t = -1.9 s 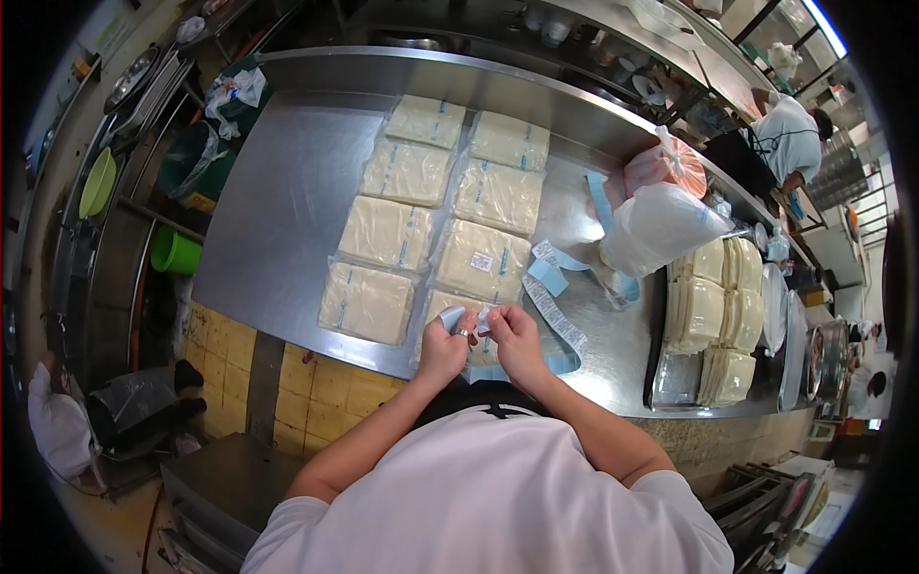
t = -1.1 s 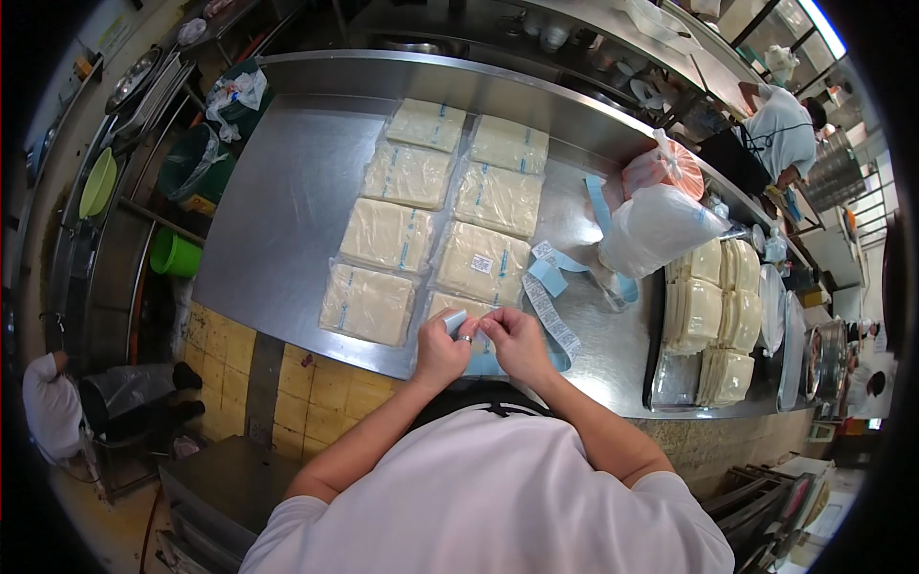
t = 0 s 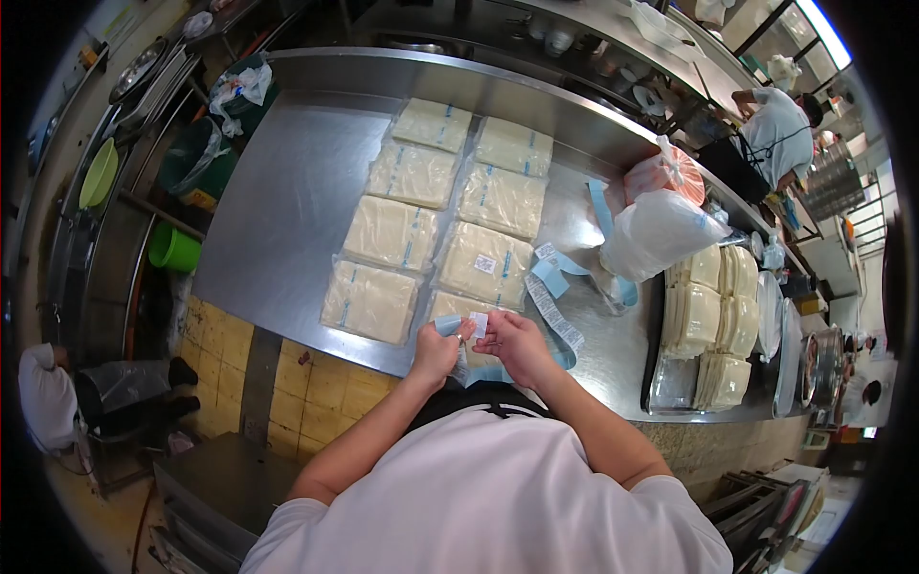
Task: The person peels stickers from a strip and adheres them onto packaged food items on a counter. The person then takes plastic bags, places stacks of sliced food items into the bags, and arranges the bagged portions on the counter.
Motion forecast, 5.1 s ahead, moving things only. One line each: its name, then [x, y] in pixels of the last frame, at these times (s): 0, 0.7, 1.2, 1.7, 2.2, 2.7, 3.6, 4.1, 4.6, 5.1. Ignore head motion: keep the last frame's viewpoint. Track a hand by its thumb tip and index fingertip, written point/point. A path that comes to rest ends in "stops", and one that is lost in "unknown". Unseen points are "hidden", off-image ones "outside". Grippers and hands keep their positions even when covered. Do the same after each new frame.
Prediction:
blue sticker backing strip: [554, 321] [545, 361] [554, 348] [562, 345] [505, 332] [515, 348] [503, 321] [508, 317] [504, 301] [493, 310]
small white sticker: hidden hidden hidden hidden hidden [509, 316] [507, 225] [514, 203] stops
left hand: [470, 324]/[471, 326] [426, 342]/[435, 350] [431, 334]/[441, 342] [426, 326]/[442, 333] [490, 289]/[499, 298] [507, 298]/[514, 312] [463, 257]/[475, 268] [465, 260]/[477, 272] [481, 242]/[495, 261] [484, 271]/[491, 291]
right hand: [489, 319]/[482, 321] [466, 347]/[470, 326] [487, 343]/[493, 308] [484, 341]/[491, 308] [503, 331]/[503, 330] [521, 325]/[526, 308] [515, 223]/[519, 221] [539, 194]/[553, 186] [501, 278]/[513, 266] [500, 296]/[504, 286]

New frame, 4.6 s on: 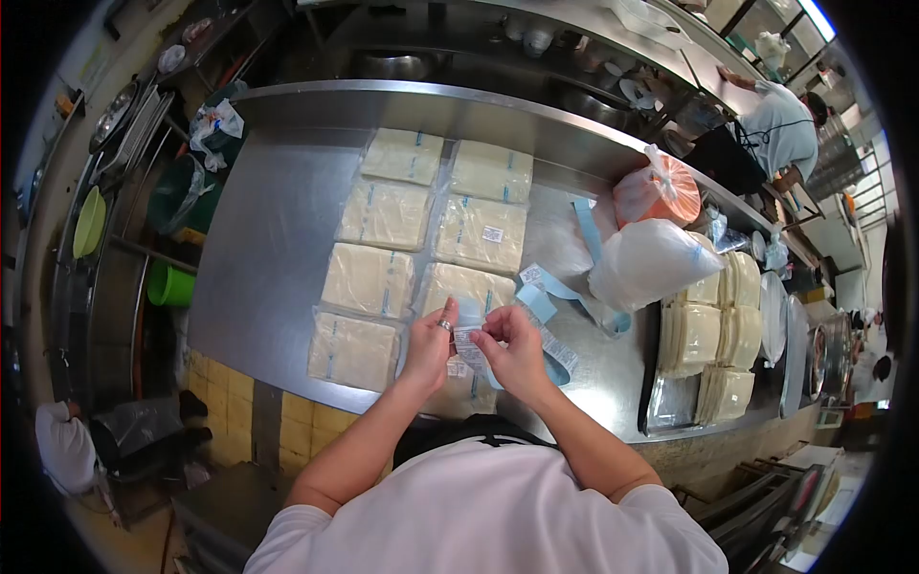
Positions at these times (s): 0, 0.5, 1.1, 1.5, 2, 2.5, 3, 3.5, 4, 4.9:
blue sticker backing strip: [478, 359] [467, 368] [472, 345] [458, 319] [486, 361] [490, 358] [475, 365] [458, 380] [436, 403] [399, 417]
small white sticker: [468, 337] [466, 352] [467, 324] [453, 338] [492, 168] stops
small white sticker: hidden hidden hidden hidden hidden hidden hidden [453, 366] [433, 392] [356, 354]
left hand: [450, 300]/[467, 317] [458, 326]/[467, 345] [464, 303]/[469, 327] [446, 296]/[459, 306] [433, 308]/[453, 321] [440, 309]/[461, 322] [426, 308]/[448, 316] [440, 336]/[454, 350] [427, 366]/[439, 373] [378, 394]/[392, 395]
right hand: [473, 336]/[486, 321] [472, 357]/[475, 347] [475, 324]/[479, 316] [468, 339]/[468, 337] [493, 166]/[500, 168] [497, 182]/[506, 160] [461, 312]/[468, 299] [458, 365]/[462, 353] [443, 397]/[440, 396] [352, 356]/[369, 344]

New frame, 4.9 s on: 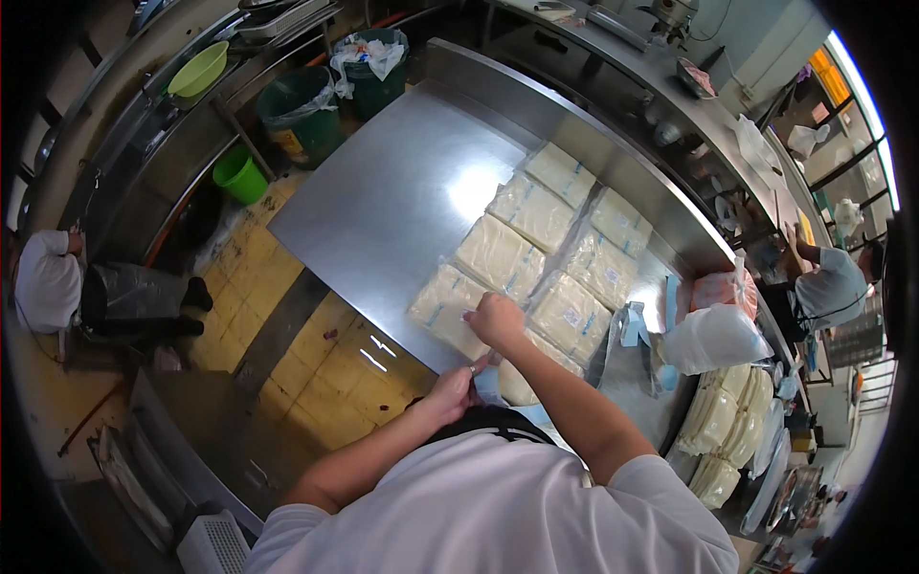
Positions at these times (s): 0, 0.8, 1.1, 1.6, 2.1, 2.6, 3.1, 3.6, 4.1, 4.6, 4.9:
blue sticker backing strip: [490, 387] [523, 351] [529, 350] [531, 340] [531, 350] [524, 345] [537, 327] [535, 330] [542, 334] [543, 329] [556, 323]
small white sticker: hidden [521, 347] [528, 347] [529, 336] [514, 259] [502, 256] stops
small white sticker: hidden hidden hidden hidden hidden hidden [535, 321] [533, 325] [553, 221] [541, 218] [541, 218]
left hand: [482, 358]/[491, 365] [521, 324]/[526, 342] [532, 329]/[531, 344] [537, 320]/[532, 337] [512, 310]/[517, 321] [499, 306]/[505, 324] [533, 296]/[538, 312] [538, 307]/[536, 321] [526, 286]/[530, 294] [533, 288]/[536, 299] [530, 268]/[536, 282]
right hand: [469, 315]/[487, 312] [527, 352]/[538, 335] [537, 350]/[544, 335] [544, 340]/[547, 336] [520, 256]/[532, 254] [530, 252]/[548, 249] [541, 322]/[550, 305] [548, 324]/[551, 321] [556, 219]/[559, 223] [562, 219]/[575, 229] [564, 279]/[569, 275]

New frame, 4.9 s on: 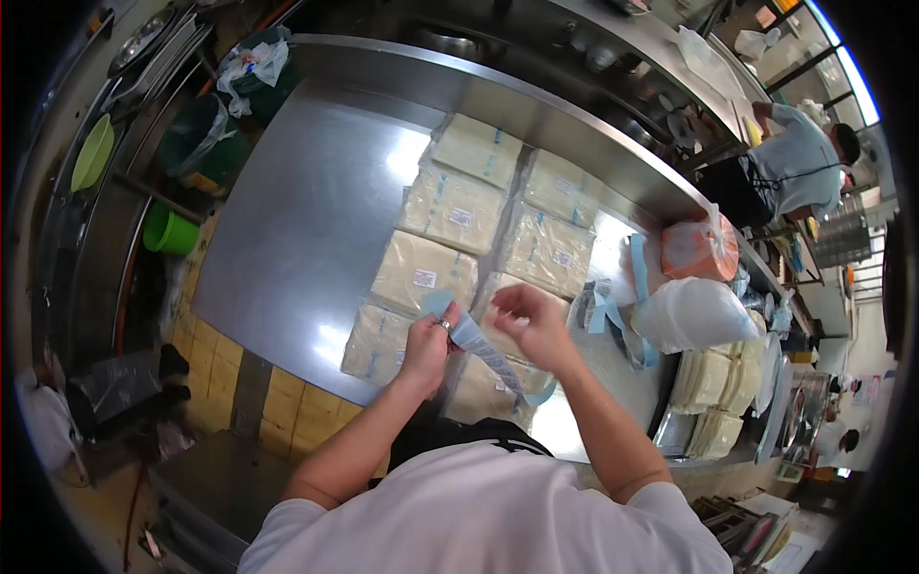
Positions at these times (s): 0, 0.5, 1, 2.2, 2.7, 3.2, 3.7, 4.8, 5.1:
blue sticker backing strip: [495, 362] [482, 369] [489, 376] [475, 361] [482, 359] [469, 335] [490, 363] [517, 418] [547, 434]
small white sticker: hidden [483, 367] [474, 364] [478, 381] [498, 190] [483, 145] stops
left hand: [451, 303]/[463, 317] [478, 338]/[488, 356] [462, 329]/[474, 349] [472, 327]/[480, 347] [445, 309]/[450, 330] [448, 304]/[455, 323] [463, 319]/[469, 339] [492, 384]/[496, 396] [540, 417]/[546, 423]
right hand: [493, 312]/[500, 302] [492, 373]/[495, 357] [501, 370]/[509, 334] [495, 392]/[490, 392] [505, 187]/[509, 191] [484, 146]/[495, 148] [565, 181]/[583, 178] [576, 282]/[591, 269] [583, 365]/[593, 345]

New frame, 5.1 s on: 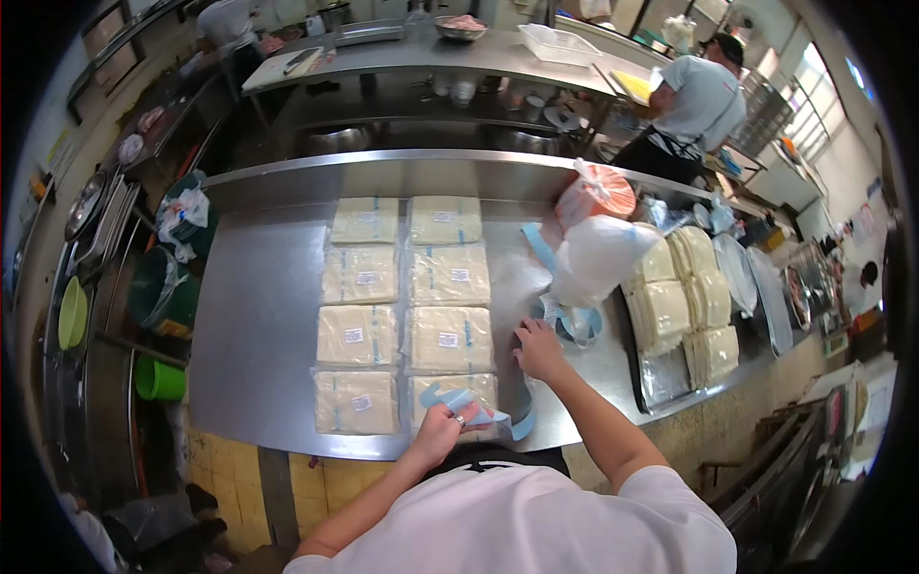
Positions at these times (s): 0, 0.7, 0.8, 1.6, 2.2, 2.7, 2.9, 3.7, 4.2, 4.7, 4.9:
blue sticker backing strip: [491, 418] [538, 344] [531, 341] [523, 321] stops
clear plastic bag: hidden hidden hidden [612, 241] [622, 365] [625, 403] [623, 414] [599, 376] [590, 361] [591, 388] [589, 393]
stack of pale food slices: [662, 310] [662, 310] [662, 310] [662, 310] [662, 310] [661, 314] [656, 314] [697, 316] [600, 410] [592, 398] [596, 398]
left hand: [472, 403]/[485, 408] [564, 307]/[546, 295] [543, 323]/[519, 298] [529, 373]/[513, 352] [603, 374]/[606, 361] [621, 386]/[623, 370] [618, 395]/[618, 385] [591, 350]/[582, 347] [605, 390]/[607, 376] [579, 421]/[581, 407] [619, 390]/[623, 376]
right hand: [518, 352]/[518, 332] [625, 363]/[627, 355] [637, 359]/[639, 354] [627, 211]/[623, 208] [699, 319]/[687, 328] [675, 336]/[673, 300] [673, 330]/[666, 306] [734, 327]/[721, 300] [634, 412]/[612, 392] [608, 410]/[609, 389] [599, 417]/[604, 388]

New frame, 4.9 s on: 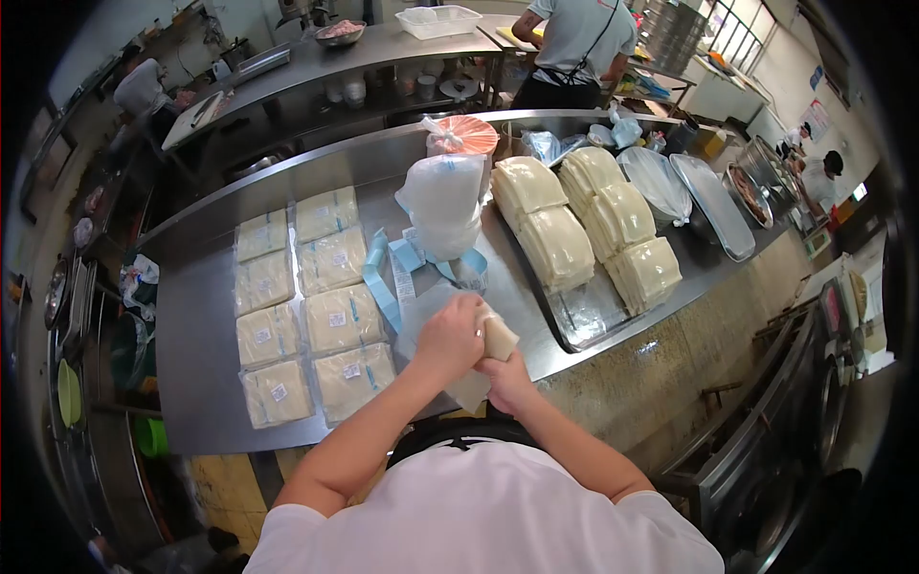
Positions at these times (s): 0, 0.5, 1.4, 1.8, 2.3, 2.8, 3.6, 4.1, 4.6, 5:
clear plastic bag: [448, 337] [493, 331] [482, 343] [460, 353] [484, 353] [519, 339] [476, 348] [481, 347] [488, 349] [491, 347]
stack of pale food slices: [487, 344] [515, 332] [480, 342] [461, 347] [471, 341] [508, 336] [473, 343] [480, 335] [486, 338] [489, 338]
left hand: [478, 328]/[477, 311] [506, 364]/[498, 365] [513, 402]/[508, 402] [518, 349]/[516, 342] [513, 346]/[504, 326] [446, 366]/[453, 376] [475, 389]/[477, 384] [477, 389]/[469, 387] [489, 362]/[483, 347] [507, 359]/[500, 344]
right hand: [470, 362]/[476, 331] [521, 328]/[509, 315] [489, 340]/[485, 334] [481, 359]/[472, 355] [498, 358]/[484, 354] [528, 346]/[516, 336] [466, 361]/[476, 317] [519, 393]/[521, 376] [569, 359]/[547, 336] [565, 357]/[551, 332]

